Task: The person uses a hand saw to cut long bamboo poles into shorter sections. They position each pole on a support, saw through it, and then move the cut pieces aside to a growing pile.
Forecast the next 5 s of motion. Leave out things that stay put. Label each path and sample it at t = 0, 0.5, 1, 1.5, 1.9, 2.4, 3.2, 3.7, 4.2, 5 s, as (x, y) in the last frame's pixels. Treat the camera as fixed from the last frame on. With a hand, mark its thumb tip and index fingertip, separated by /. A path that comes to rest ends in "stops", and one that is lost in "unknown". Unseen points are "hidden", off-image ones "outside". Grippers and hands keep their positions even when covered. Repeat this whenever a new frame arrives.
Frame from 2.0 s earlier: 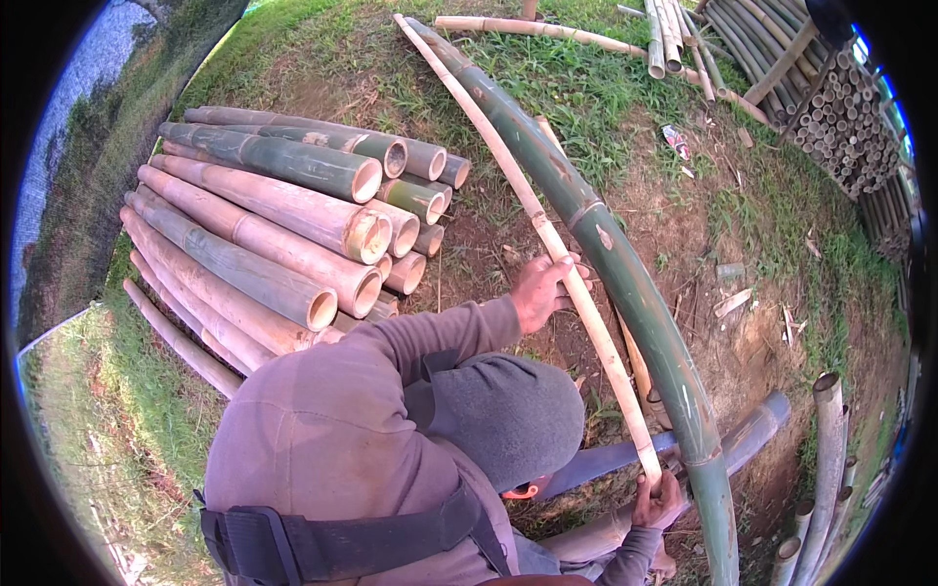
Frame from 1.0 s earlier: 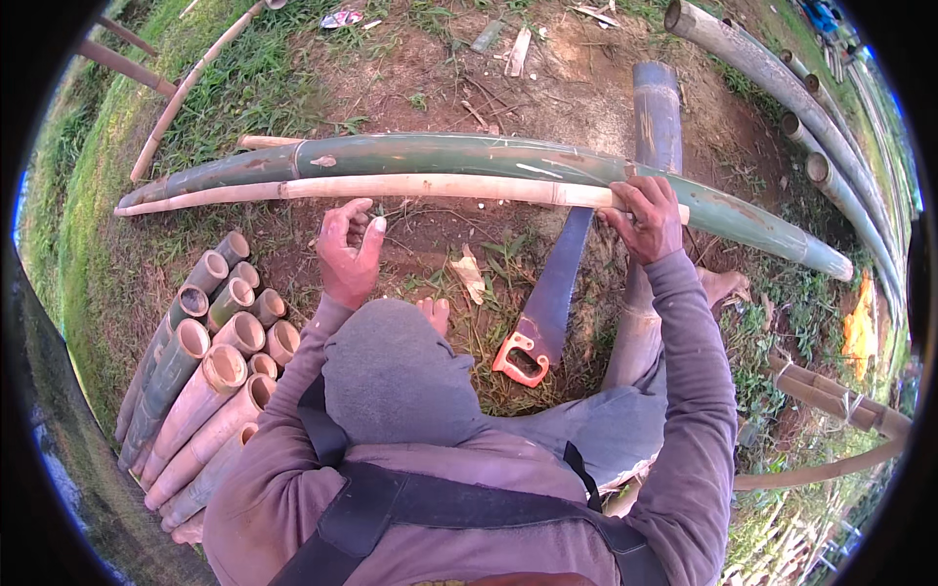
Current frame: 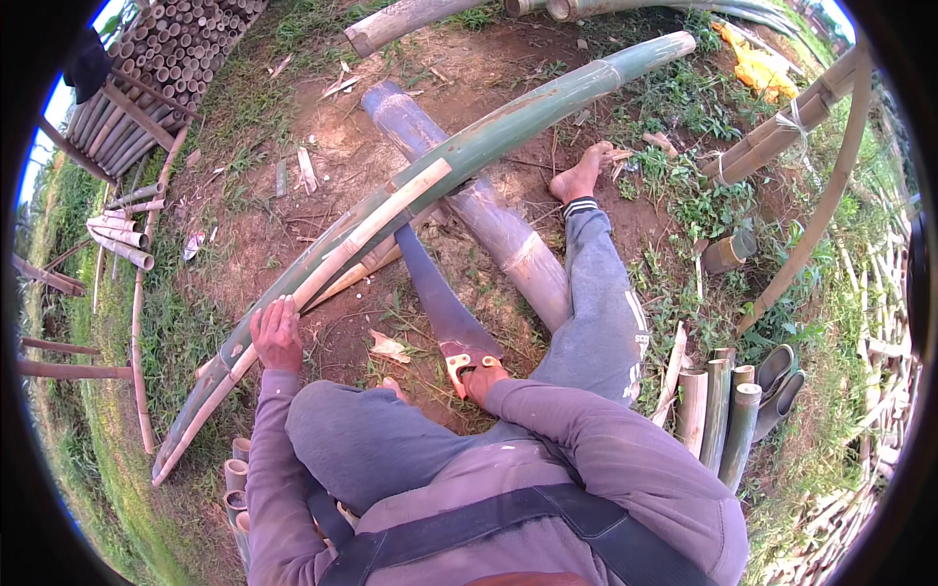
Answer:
long green bamboo pole: (381, 205) (381, 205) (381, 205) (381, 205) (381, 205) (381, 205) (308, 268) (299, 280) stops
hand saw with orange handle: (443, 311) (498, 303) (524, 215) (497, 210) (500, 219) (480, 194) (436, 217) (478, 287) (479, 284) (408, 200)
long thin pale bamboo strip: (322, 272) (311, 285) (306, 283) (308, 285) (311, 284) (337, 383) (320, 389) stops
left hand: (291, 316)/(287, 297) (290, 317)/(286, 296) (290, 315)/(285, 295) (289, 318)/(284, 299) (289, 320)/(285, 301) (321, 387)/(305, 361) (308, 315)/(288, 263) (315, 307)/(293, 259) (318, 306)/(295, 259) (323, 299)/(298, 252)
right hand: (472, 388)/(473, 384) (567, 382)/(572, 365) (581, 297)/(584, 284) (549, 271)/(552, 266) (550, 281)/(552, 273) (530, 237)/(531, 224) (482, 272)/(493, 239) (524, 364)/(537, 324) (529, 351)/(536, 316) (456, 244)/(466, 218)

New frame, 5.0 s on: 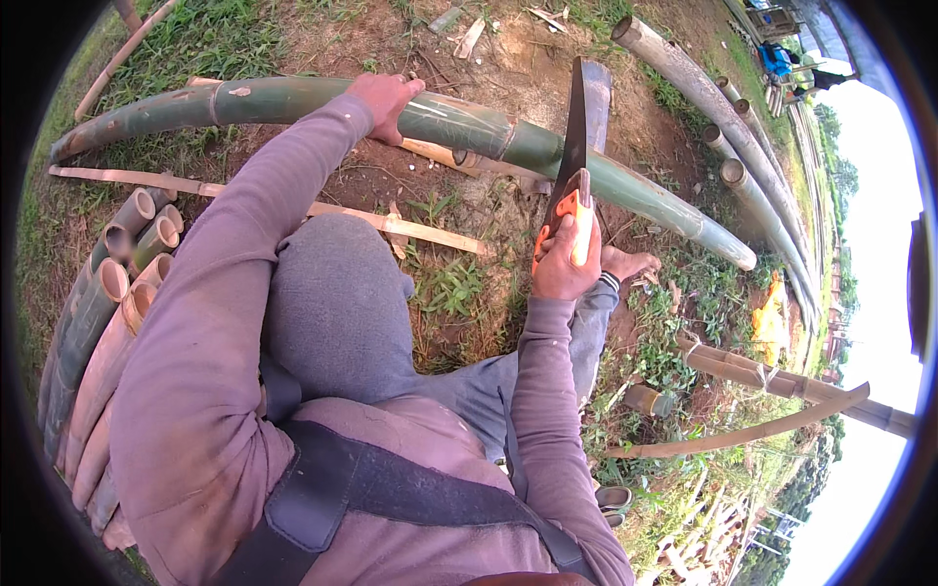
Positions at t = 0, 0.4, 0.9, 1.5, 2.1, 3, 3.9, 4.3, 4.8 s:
hand saw with orange handle: (572, 168) (548, 264) (552, 262) (565, 193) (566, 185) (573, 150) (558, 274) (560, 200) (559, 201)
right hand: (564, 229)/(580, 219) (540, 334)/(556, 314) (551, 328)/(568, 308) (561, 256)/(571, 245) (562, 245)/(571, 235) (578, 204)/(581, 205) (562, 353)/(563, 351) (561, 274)/(563, 281) (558, 275)/(557, 279)

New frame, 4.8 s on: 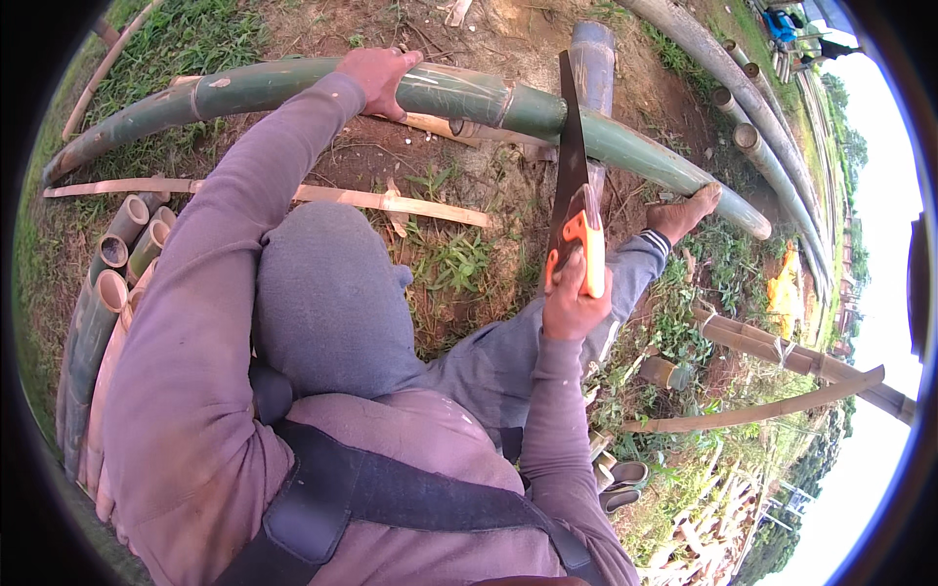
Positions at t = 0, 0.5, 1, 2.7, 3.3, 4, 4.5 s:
hand saw with orange handle: (573, 176) (576, 153) (575, 145) (561, 259) (563, 251) (581, 132) (580, 133)
right hand: (573, 255)/(572, 259) (578, 213)/(578, 219) (572, 203)/(574, 204) (558, 302)/(561, 303) (559, 311)/(563, 310) (575, 175)/(577, 182) (573, 178)/(577, 184)

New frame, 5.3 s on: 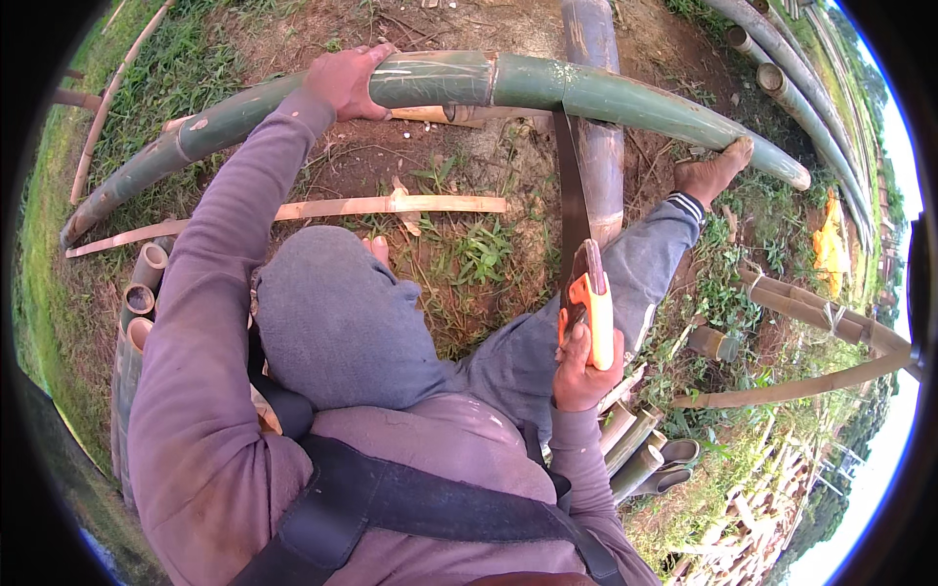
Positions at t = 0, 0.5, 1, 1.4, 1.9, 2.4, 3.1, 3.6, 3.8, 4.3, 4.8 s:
long green bamboo pole: (425, 79) (423, 77) (421, 74) (423, 76) (428, 78) (431, 76) (447, 71) (456, 69) (369, 72) (281, 153) (218, 190)
hand saw with orange handle: (576, 234) (572, 226) (581, 88) (584, 255) (570, 233) (577, 246) (590, 126) (601, 130) (585, 178) (508, 244) (508, 244)
left hand: (380, 115)/(389, 50) (378, 115)/(387, 50) (410, 107)/(428, 33) (406, 109)/(418, 40) (412, 112)/(427, 43) (418, 110)/(431, 42) (424, 105)/(435, 38) (422, 98)/(440, 31) (419, 98)/(438, 31) (415, 194)/(444, 119) (166, 212)/(195, 185)
right hand: (574, 307)/(582, 305) (569, 298)/(576, 296) (562, 116)/(574, 128) (559, 300)/(594, 275) (558, 296)/(583, 270) (567, 307)/(590, 279) (582, 182)/(597, 166) (590, 184)/(607, 168) (576, 226)/(595, 207) (581, 185)/(575, 166) (639, 171)/(609, 155)

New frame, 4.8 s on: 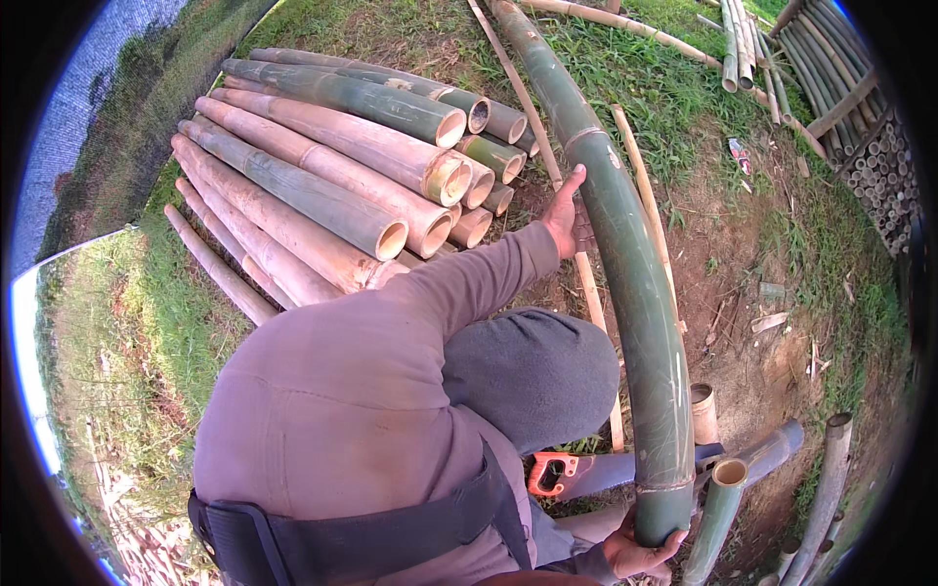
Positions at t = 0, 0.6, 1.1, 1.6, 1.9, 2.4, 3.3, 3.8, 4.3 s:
long green bamboo pole: (623, 234) (610, 184) (227, 152) (294, 135) (356, 145) stops
hand saw with orange handle: (598, 472) (598, 472) (598, 472) (598, 472) (617, 470) (622, 459) (606, 464) stops
short green bamboo section: (714, 527) (714, 527) (714, 527) (714, 527) (714, 527) (706, 547) (707, 378) (628, 405) (628, 405)
short yellowish bamboo slat: (648, 205) (648, 205) (648, 205) (648, 205) (648, 205) (648, 205) (648, 205) (648, 205) (645, 252)
left hand: (582, 163)/(598, 181) (585, 145)/(622, 165) (297, 73)/(308, 83) (375, 109)/(370, 100) (525, 104)/(537, 93) (702, 463)/(749, 462) (656, 131)/(642, 130) (676, 261)/(683, 250) (651, 254)/(672, 248)
right hand: (686, 532)/(685, 509) (770, 522)/(770, 501) (683, 225)/(658, 209) (596, 380)/(628, 356) (574, 488)/(578, 486) (575, 473)/(577, 472) (566, 477)/(569, 477) (564, 478)/(568, 477) (557, 471)/(561, 469)

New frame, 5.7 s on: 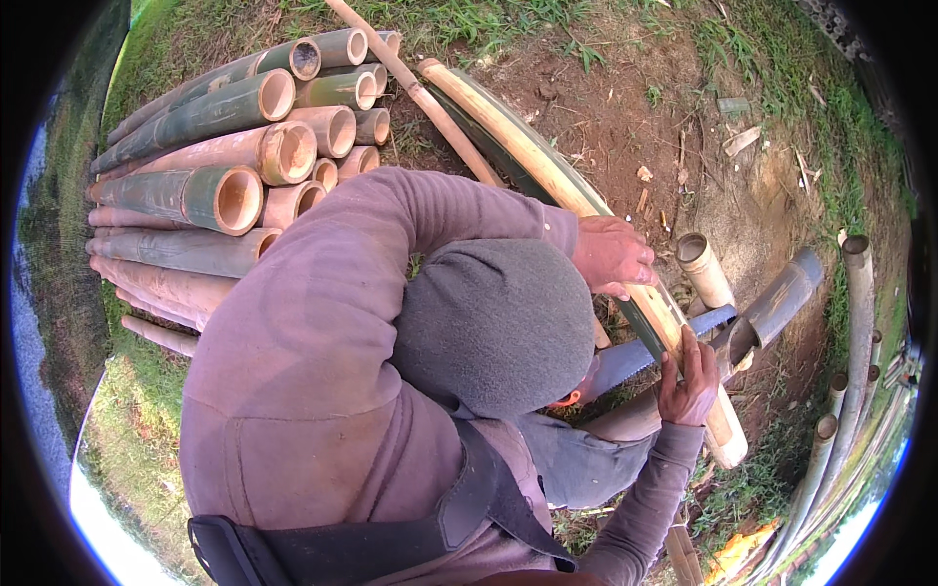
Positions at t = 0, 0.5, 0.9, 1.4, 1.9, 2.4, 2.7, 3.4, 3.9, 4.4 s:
hand saw with orange handle: (623, 360) (623, 360) (601, 337) (616, 353) (607, 321) (603, 328) (586, 412) (662, 469) (669, 447) (683, 443)
short yellowish bamboo slat: (564, 190) (572, 233) (590, 217) (600, 166) (600, 168) (606, 171) (603, 171) (592, 163) (583, 160) (585, 162)
left hand: (619, 303)/(651, 284) (613, 290)/(647, 281) (611, 274)/(643, 268) (613, 253)/(645, 246) (609, 250)/(643, 243) (616, 253)/(646, 244) (613, 253)/(644, 244) (608, 250)/(641, 242) (609, 256)/(641, 247) (617, 241)/(648, 229)
right hand: (666, 358)/(688, 327) (613, 369)/(636, 352) (537, 363)/(539, 361) (536, 390)/(545, 388) (533, 346)/(534, 339) (525, 353)/(534, 350) (514, 453)/(535, 452) (606, 514)/(621, 514) (615, 498)/(625, 498) (625, 493)/(635, 492)

